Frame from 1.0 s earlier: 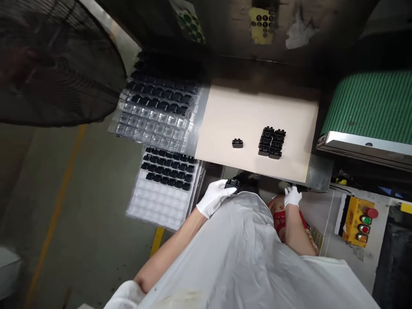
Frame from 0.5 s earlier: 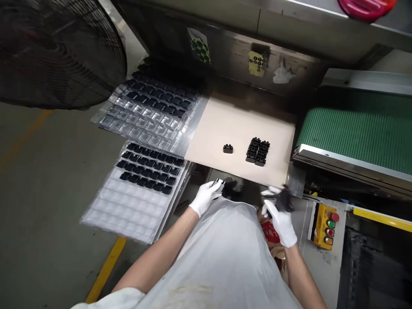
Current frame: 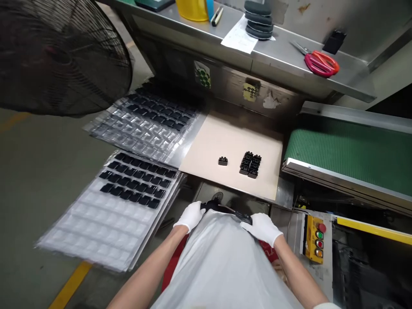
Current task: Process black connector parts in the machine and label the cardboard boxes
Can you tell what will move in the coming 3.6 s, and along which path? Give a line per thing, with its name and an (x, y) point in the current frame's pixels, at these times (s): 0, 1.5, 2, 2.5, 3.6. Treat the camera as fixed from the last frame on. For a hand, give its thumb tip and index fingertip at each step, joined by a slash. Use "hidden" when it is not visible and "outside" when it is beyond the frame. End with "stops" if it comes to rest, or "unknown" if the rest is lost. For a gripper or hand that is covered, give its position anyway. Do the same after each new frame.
black connector part: (205, 206) (117, 97) hidden hidden hidden
black connector part: (223, 160) (223, 160) (223, 160) (222, 168) (208, 206)
black air blow gun: (243, 217) hidden hidden hidden (249, 227)
left hand: (205, 211)/(205, 209) (119, 96)/(114, 96) unknown

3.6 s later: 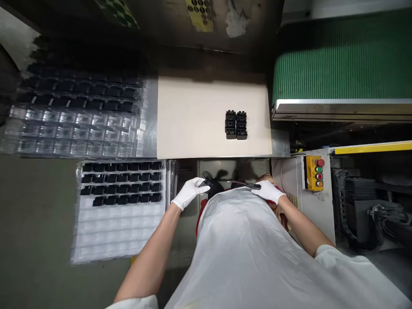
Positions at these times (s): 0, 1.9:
black connector part: (205, 183) (108, 204)
left hand: (211, 190)/(207, 186) (101, 194)/(93, 192)
right hand: (252, 192)/(256, 192) (137, 194)/(154, 198)

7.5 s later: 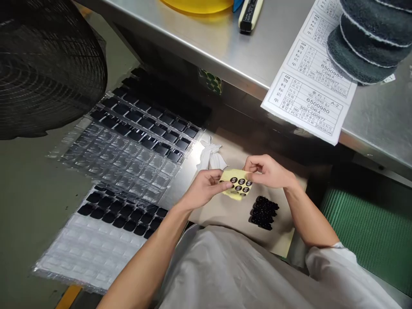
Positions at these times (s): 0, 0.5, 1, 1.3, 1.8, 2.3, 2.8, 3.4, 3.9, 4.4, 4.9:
yellow sheet of round black stickers: (237, 184) (224, 186) (223, 184) (231, 194) (215, 195) (210, 199) (234, 173) (241, 171) (180, 238) (188, 241) (193, 244)
white sheet of green stickers: hidden hidden (279, 128) (237, 171) (229, 195) (225, 204) (259, 186) hidden hidden hidden hidden
white printed form label sheet: (313, 79) (313, 79) (313, 79) (313, 79) (313, 79) (313, 79) (304, 82) (283, 124) (209, 221) stops
stack of dark round pads: (372, 39) (372, 39) (372, 39) (372, 39) (372, 39) (372, 39) (372, 39) (344, 18) outside stops
small white label: hidden hidden hidden hidden hidden hidden hidden hidden (372, 60) (369, 120) hidden
left hand: (236, 184)/(234, 178) (222, 180)/(219, 177) (219, 183)/(218, 175) (221, 189)/(220, 183) (214, 191)/(210, 185) (210, 194)/(210, 182) (208, 137)/(240, 156) (291, 116)/(279, 118) (198, 226)/(202, 210) unknown

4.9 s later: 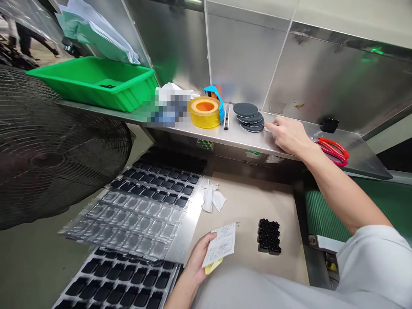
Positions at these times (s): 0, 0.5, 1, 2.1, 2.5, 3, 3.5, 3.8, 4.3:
yellow sheet of round black stickers: (213, 265) (219, 262) (216, 262) (212, 255) (208, 259) outside hidden hidden hidden
white printed form label sheet: (221, 243) (229, 242) (225, 242) (225, 236) (228, 241) outside outside hidden hidden
small white label: (267, 128) hidden hidden (264, 138) (229, 201) outside hidden hidden hidden
left hand: (220, 234)/(221, 235) (223, 232)/(223, 231) (220, 231)/(220, 230) (221, 234)/(207, 217) (212, 231)/(219, 231) outside unknown
right hand: (278, 132)/(269, 129) (281, 133)/(268, 122) (273, 128)/(261, 122) (274, 147)/(268, 143) (246, 195)/(244, 200) outside unknown

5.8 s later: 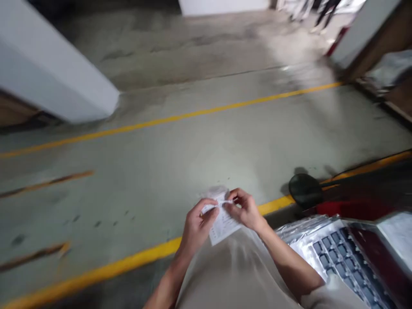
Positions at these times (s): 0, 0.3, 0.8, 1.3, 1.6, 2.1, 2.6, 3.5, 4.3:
white printed form label sheet: (223, 216) (258, 138) (295, 79) (347, 62) (371, 63) outside outside outside outside
small white label: (225, 203) (263, 132) (300, 77) (355, 56) (382, 59) outside outside outside outside
left hand: (220, 208)/(217, 206) (258, 131)/(254, 133) (299, 74)/(296, 79) (349, 57)/(345, 62) (373, 60)/(371, 63) outside outside outside outside
right hand: (225, 205)/(229, 203) (261, 129)/(262, 135) (302, 71)/(298, 83) (358, 52)/(351, 63) (387, 54)/(379, 65) outside outside outside outside

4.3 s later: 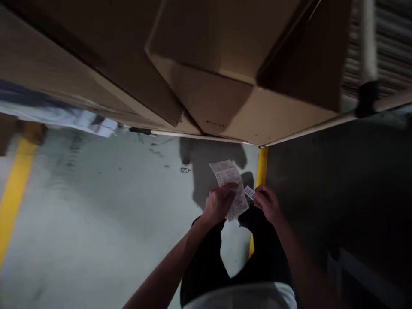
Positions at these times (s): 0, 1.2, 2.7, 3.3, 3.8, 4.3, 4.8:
white printed form label sheet: (230, 188) (234, 155) (237, 152) (239, 154) (237, 158) (238, 162) (239, 161)
small white label: (250, 193) (242, 157) (242, 158) (243, 160) (243, 159) stops
left hand: (232, 192)/(237, 187) (241, 158)/(240, 157) (241, 159)/(244, 156) (243, 160)/(244, 157) (243, 159)/(242, 159) (241, 158)/(242, 160) (241, 156)/(241, 158)
right hand: (252, 193)/(258, 198) (242, 156)/(246, 160) (244, 158)/(243, 159) (243, 159)/(244, 160) (243, 158)/(244, 161) (243, 160)/(244, 161) (258, 154)/(262, 157)

